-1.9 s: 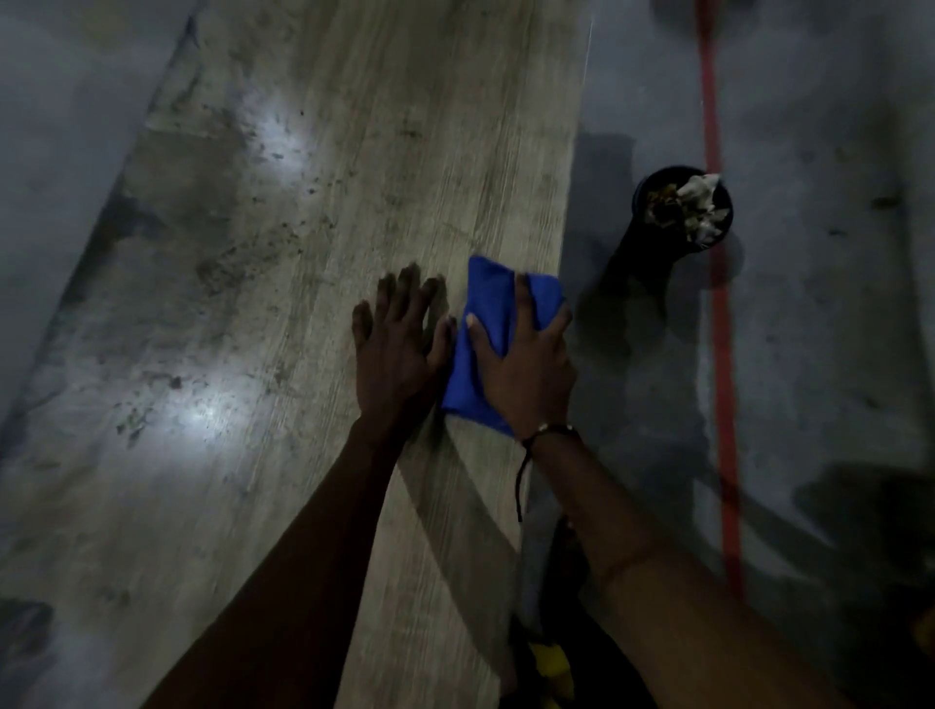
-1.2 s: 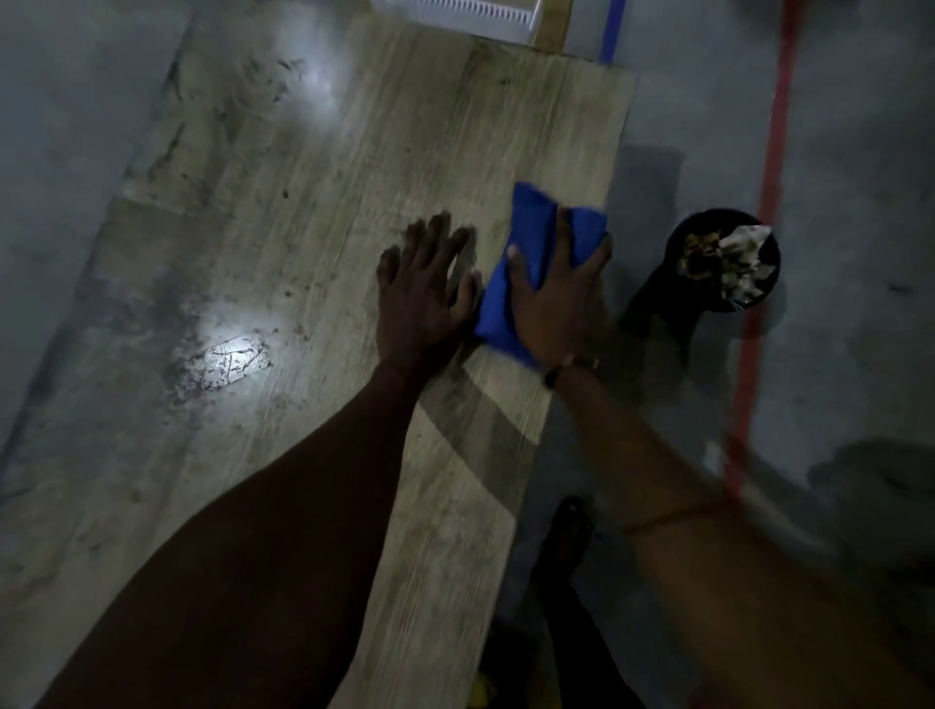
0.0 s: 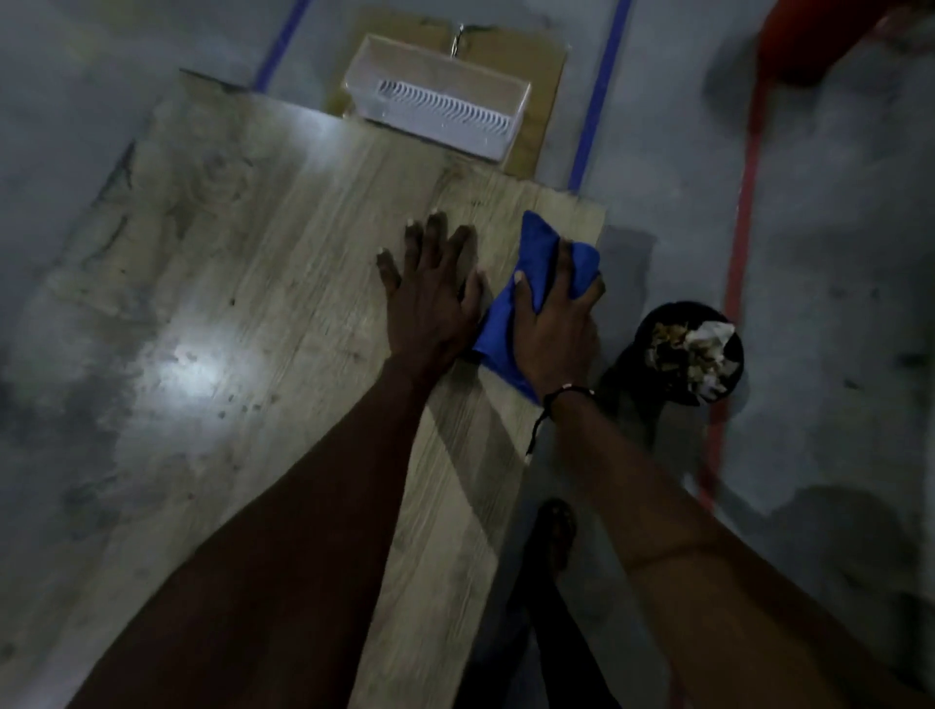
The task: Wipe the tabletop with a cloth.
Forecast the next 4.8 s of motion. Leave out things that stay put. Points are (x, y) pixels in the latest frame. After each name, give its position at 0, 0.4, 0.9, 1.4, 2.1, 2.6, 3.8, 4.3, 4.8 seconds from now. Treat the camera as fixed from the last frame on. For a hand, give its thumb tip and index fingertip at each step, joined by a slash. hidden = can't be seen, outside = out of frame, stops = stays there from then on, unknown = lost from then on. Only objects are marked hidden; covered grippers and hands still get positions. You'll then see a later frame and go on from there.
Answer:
blue cleaning cloth: (538, 304) (516, 365) (517, 359) (536, 332) (484, 199) (486, 201) (298, 155) (320, 157) (270, 146)
left hand: (476, 274)/(458, 228) (475, 270)/(460, 222) (476, 269)/(458, 220) (476, 269)/(458, 220) (449, 248)/(400, 217) (444, 245)/(392, 224) (268, 209)/(212, 206) (268, 205)/(212, 201) (260, 209)/(195, 201)
right hand: (521, 276)/(565, 246) (497, 332)/(541, 297) (497, 328)/(546, 294) (507, 305)/(546, 263) (449, 207)/(441, 145) (456, 209)/(438, 152) (268, 163)/(250, 113) (291, 167)/(276, 117) (237, 152)/(221, 102)

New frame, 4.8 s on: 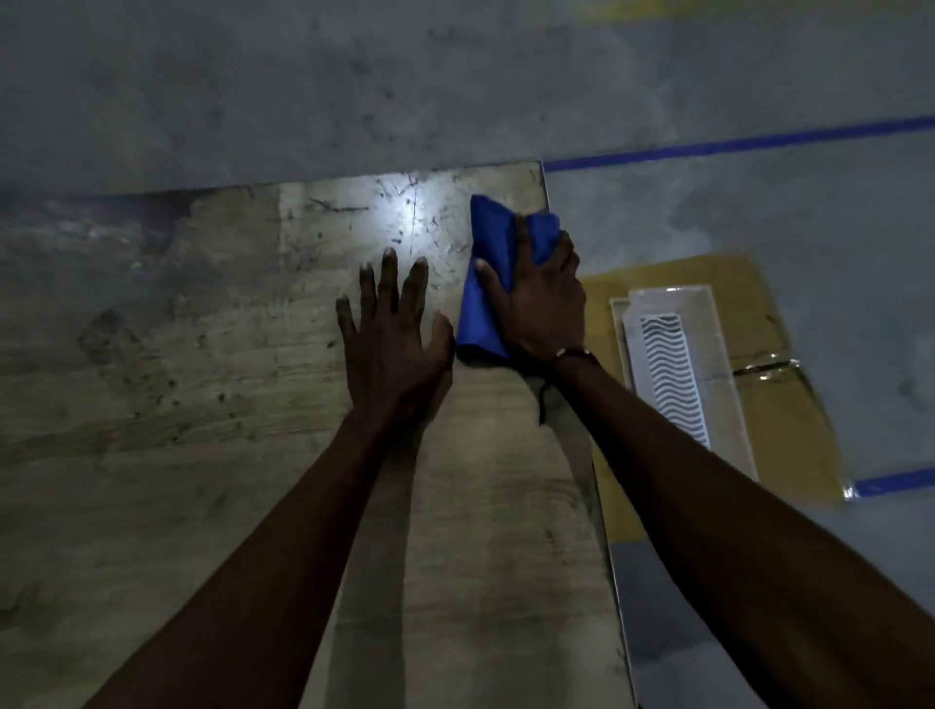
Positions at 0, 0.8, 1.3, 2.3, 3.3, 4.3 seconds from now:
blue cleaning cloth: (513, 282) (503, 216) (495, 197) (427, 224) (331, 233) (163, 245)
left hand: (438, 316)/(413, 259) (420, 254)/(395, 206) (421, 255)/(396, 206) (263, 258)/(223, 213) (152, 261)/(116, 214) (34, 276)/(2, 229)
right hand: (483, 264)/(528, 220) (471, 196)/(515, 156) (463, 175)/(499, 153) (352, 211)/(374, 164) (250, 220)/(279, 171) (76, 240)/(101, 182)

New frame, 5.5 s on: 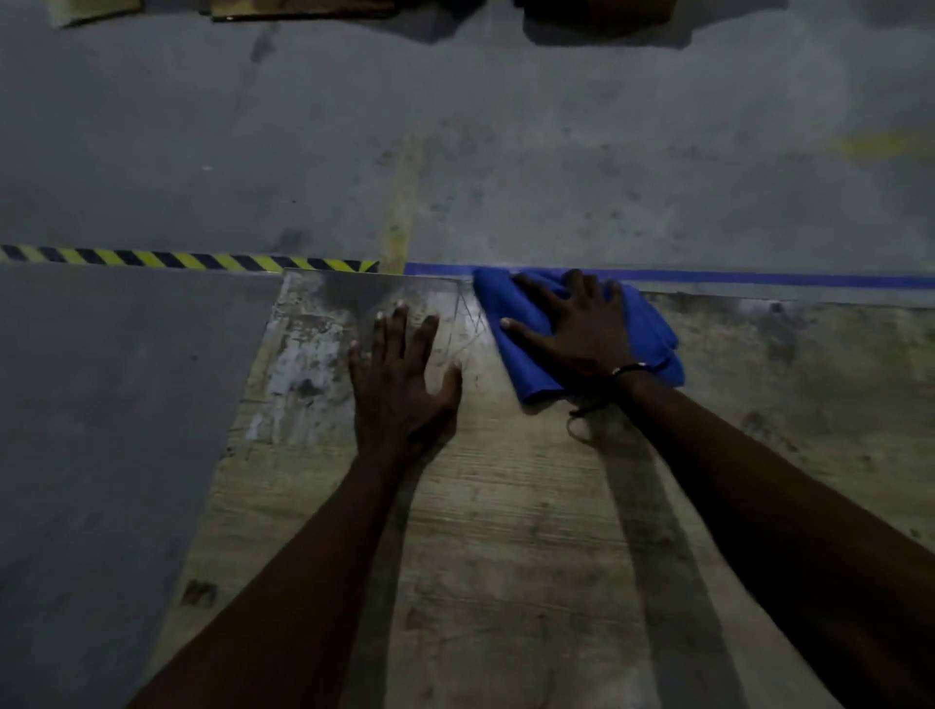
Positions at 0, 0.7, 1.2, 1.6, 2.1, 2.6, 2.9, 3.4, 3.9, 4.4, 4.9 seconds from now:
blue cleaning cloth: (577, 330) (561, 332) (595, 330) (457, 320) (449, 323) (375, 314) (350, 310) (310, 368) (284, 447) (215, 632) outside
left hand: (452, 364)/(426, 313) (454, 365)/(425, 312) (454, 363)/(427, 311) (328, 374)/(315, 317) (307, 380)/(298, 325) (283, 364)/(260, 312) (236, 350)/(218, 322) (153, 369)/(162, 345) (147, 417)/(165, 386) (135, 474)/(163, 436) (177, 517)/(199, 472)
right hand: (511, 319)/(525, 270) (497, 322)/(506, 272) (528, 308)/(546, 273) (387, 302)/(412, 262) (387, 300)/(417, 264) (308, 293)/(339, 261) (276, 292)/(311, 258) (243, 374)/(262, 322) (220, 455)/(246, 387) (142, 625)/(183, 538) outside/(150, 673)

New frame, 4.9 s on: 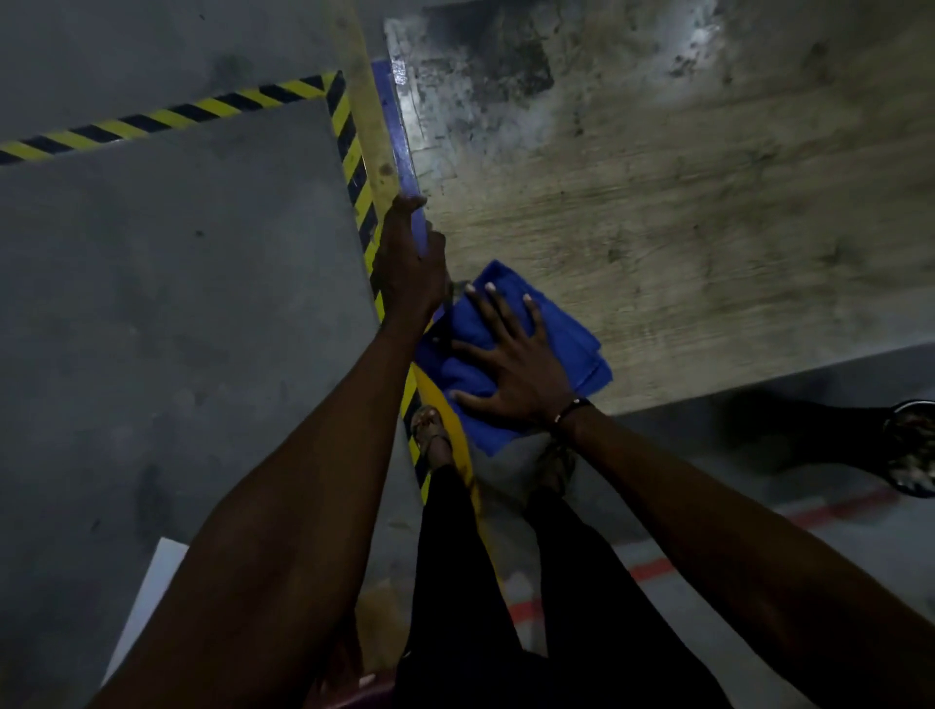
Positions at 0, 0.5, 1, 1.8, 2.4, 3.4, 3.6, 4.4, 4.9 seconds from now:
blue cleaning cloth: (511, 357) (614, 298) (643, 129) (679, 104) (772, 158) (803, 38) (802, 56) (887, 250) outside
left hand: (434, 234)/(424, 205) (484, 251)/(476, 208) (518, 230)/(498, 183) (520, 229)/(500, 179) (519, 231)/(498, 183) (722, 178)/(706, 125) (720, 175)/(707, 121) (720, 188)/(705, 145) (868, 159)/(837, 118)
right hand: (454, 388)/(452, 343) (559, 321)/(559, 260) (582, 131)/(606, 77) (625, 88)/(662, 42) (711, 154)/(747, 102) (751, 41)/outside (748, 67)/(761, 7) (827, 271)/(835, 210) outside

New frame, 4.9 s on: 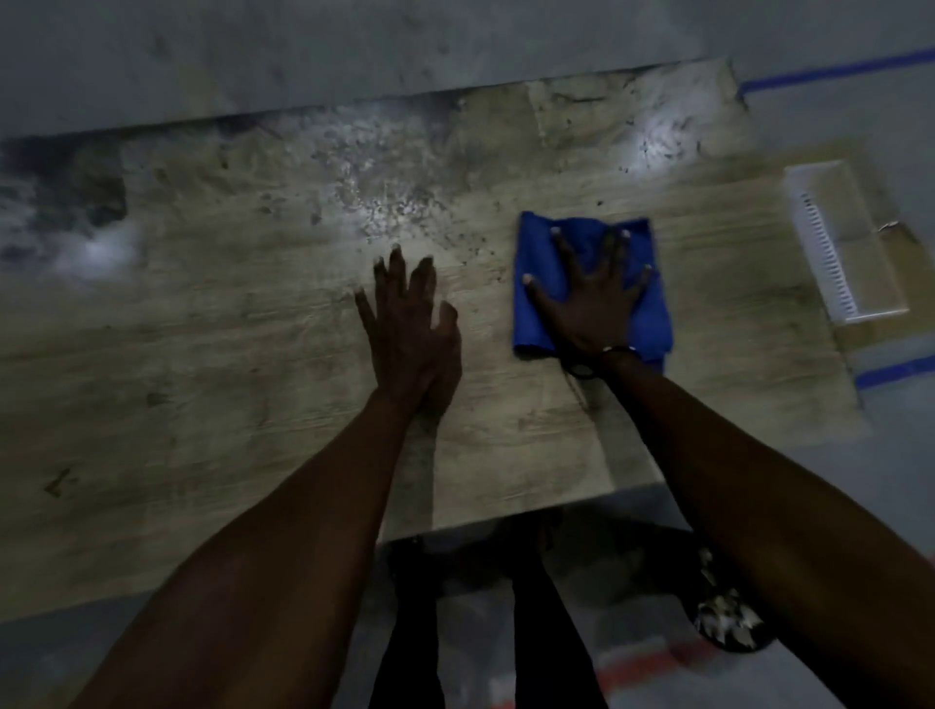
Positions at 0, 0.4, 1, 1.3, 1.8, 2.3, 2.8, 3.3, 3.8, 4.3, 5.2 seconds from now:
blue cleaning cloth: (592, 289) (648, 218) (553, 251) (546, 353) (546, 382) (552, 379) (547, 382) (550, 343) outside hidden hidden
left hand: (441, 306)/(421, 262) (438, 294)/(413, 249) (439, 288)/(413, 246) (430, 296)/(412, 256) (414, 315)/(441, 305) (468, 324)/(468, 302) (467, 334)/(457, 316) (452, 299)/(454, 295) outside unknown
right hand: (529, 281)/(565, 231) (587, 222)/(609, 169) (491, 263)/(511, 202) (481, 365)/(500, 297) (602, 361)/(614, 336) (608, 336)/(614, 287) (580, 308)/(577, 292) (590, 265)/(590, 257) outside unknown

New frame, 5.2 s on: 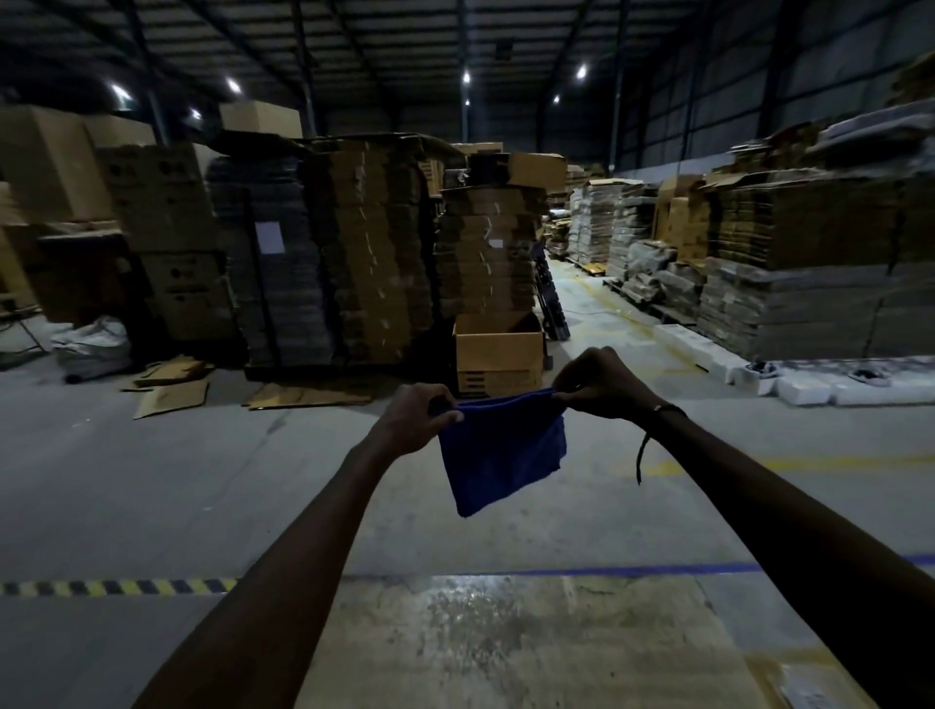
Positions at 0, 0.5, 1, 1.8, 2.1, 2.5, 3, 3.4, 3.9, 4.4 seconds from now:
blue cleaning cloth: (503, 447) (498, 445) (489, 448) (476, 471) (446, 467) (431, 449) (421, 448) (424, 500) (555, 607) outside
left hand: (456, 416)/(458, 411) (442, 407)/(438, 394) (436, 392)/(444, 388) (463, 419)/(466, 412) (440, 407)/(424, 392) (419, 406)/(408, 389) (398, 420)/(367, 396) (429, 532)/(404, 454) (540, 642)/(528, 556) outside
right hand: (556, 398)/(561, 399) (551, 401)/(550, 384) (520, 411)/(499, 392) (474, 413)/(477, 396) (452, 396)/(451, 387) (443, 399)/(448, 371) (434, 441)/(439, 416) (442, 518)/(438, 456) (574, 651)/(570, 550) outside

